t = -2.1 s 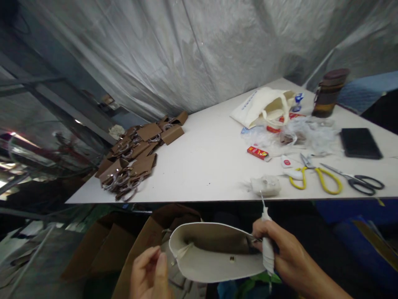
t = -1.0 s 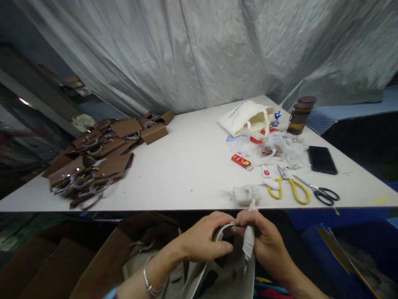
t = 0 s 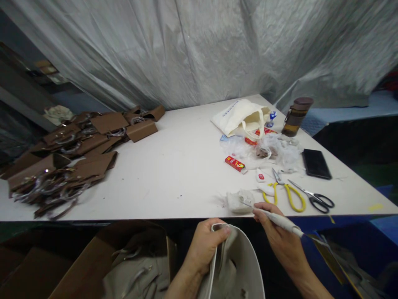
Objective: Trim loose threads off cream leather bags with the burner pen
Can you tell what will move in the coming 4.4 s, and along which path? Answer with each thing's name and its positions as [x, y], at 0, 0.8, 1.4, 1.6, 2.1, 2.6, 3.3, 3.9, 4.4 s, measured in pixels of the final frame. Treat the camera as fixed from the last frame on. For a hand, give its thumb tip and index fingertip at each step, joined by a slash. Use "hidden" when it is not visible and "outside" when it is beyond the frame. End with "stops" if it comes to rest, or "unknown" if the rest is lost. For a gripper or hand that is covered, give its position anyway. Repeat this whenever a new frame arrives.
white burner pen: [280, 221] [258, 213] [268, 210] [269, 211] [273, 221] [272, 217] [270, 219] [265, 213] [263, 236]
cream leather bag: [234, 266] [235, 255] [243, 263] [244, 264] [243, 263] [233, 257] [229, 257] [236, 260] [241, 261]
left hand: [233, 229]/[228, 232] [232, 225]/[230, 226] [241, 233]/[239, 235] [242, 234]/[240, 235] [239, 233]/[238, 234] [227, 219]/[224, 220] [225, 218]/[222, 221] [229, 220]/[227, 222] [229, 218]/[226, 222]
right hand: [257, 212]/[255, 209] [243, 207]/[242, 207] [253, 209]/[250, 221] [254, 210]/[252, 224] [254, 217]/[252, 231] [252, 208]/[249, 209] [249, 209]/[246, 213] [248, 210]/[244, 219] [240, 227]/[237, 231]

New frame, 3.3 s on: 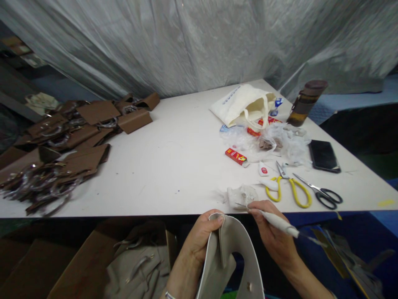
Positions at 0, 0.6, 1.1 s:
white burner pen: [276, 221] [271, 214] [269, 239]
cream leather bag: [230, 260] [237, 263] [244, 265]
right hand: [253, 209]/[249, 212] [252, 210]/[247, 220] [242, 230]/[239, 233]

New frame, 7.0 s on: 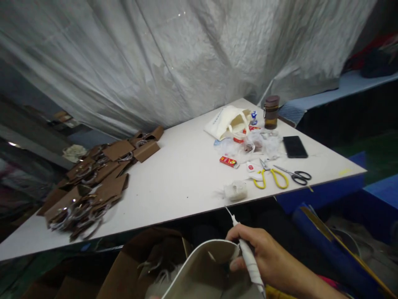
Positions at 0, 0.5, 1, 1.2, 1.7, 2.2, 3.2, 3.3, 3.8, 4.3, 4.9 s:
white burner pen: [249, 257] [263, 264] [260, 266] [259, 259] [254, 239] [269, 215] [239, 202] [238, 202] [253, 191] [252, 193] [250, 195]
cream leather bag: [208, 272] [225, 272] [232, 279] [226, 271] [244, 256] [243, 236] [238, 231] [238, 231] [237, 234] [241, 236] [241, 237]
right hand: [234, 270]/[230, 256] [234, 270]/[233, 263] [234, 265]/[236, 269] [234, 254]/[238, 260] [235, 231]/[235, 234] [251, 206]/[244, 198] [229, 196]/[230, 194] [227, 195]/[229, 195] [237, 190]/[237, 196] [239, 194]/[242, 209] [237, 197]/[241, 212]

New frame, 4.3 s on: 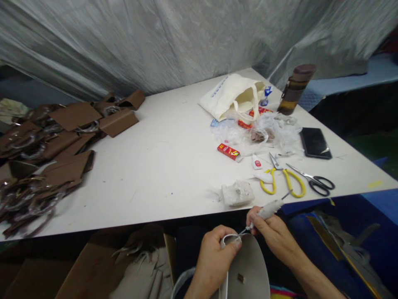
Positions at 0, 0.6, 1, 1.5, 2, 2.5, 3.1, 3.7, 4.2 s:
white burner pen: [267, 211] [267, 216] [280, 235] [263, 222] [239, 216] [261, 218] [253, 214] [258, 275] [250, 257]
cream leather bag: [246, 269] [246, 272] [243, 268] [232, 265] [226, 265] [227, 268] [230, 271] [231, 278] [236, 292]
left hand: [238, 244]/[239, 243] [239, 246]/[239, 247] [236, 244]/[235, 246] [225, 230]/[224, 234] [216, 225]/[214, 227] [219, 227]/[217, 228] [219, 228]/[217, 229] [217, 229]/[215, 230] [223, 237]/[220, 239]
right hand: [250, 212]/[249, 229] [248, 218]/[249, 236] [258, 227]/[253, 241] [242, 208]/[240, 210] [226, 205]/[231, 208] [239, 216]/[235, 227] [234, 215]/[233, 227] [233, 256]/[228, 253] [232, 251]/[228, 231]

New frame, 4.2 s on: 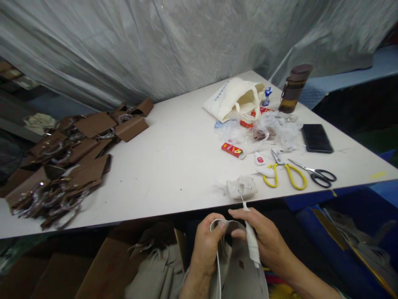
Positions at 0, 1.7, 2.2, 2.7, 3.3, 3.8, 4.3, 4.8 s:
white burner pen: [251, 238] [251, 246] [262, 246] [324, 283] outside [259, 292] [252, 269] [259, 263]
cream leather bag: [239, 266] [226, 295] [220, 283] outside outside outside outside [235, 297]
right hand: [235, 233]/[231, 216] [236, 237]/[241, 242] [243, 239]/[249, 249] [283, 263]/[280, 271] outside/[235, 295] [239, 294]/[242, 295] [229, 263]/[230, 261] [237, 247]/[229, 243]

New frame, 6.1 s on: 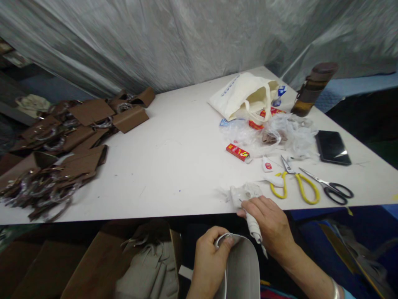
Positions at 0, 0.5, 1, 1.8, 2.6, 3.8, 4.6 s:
white burner pen: [252, 224] [289, 223] [273, 223] [281, 230] [254, 224] [261, 229] [242, 215]
cream leather bag: [239, 268] [242, 276] [248, 283] [247, 282] [231, 281] [233, 290] [232, 291]
left hand: [231, 239]/[233, 242] [235, 244]/[235, 247] [239, 250]/[241, 252] [238, 250]/[238, 254] [223, 244]/[221, 246] [227, 250]/[227, 252] [224, 249]/[223, 252]
right hand: [241, 209]/[241, 209] [259, 215]/[254, 220] [255, 224]/[253, 239] [261, 226]/[256, 241] [244, 211]/[241, 208] [241, 233]/[240, 245] [227, 224]/[229, 234]

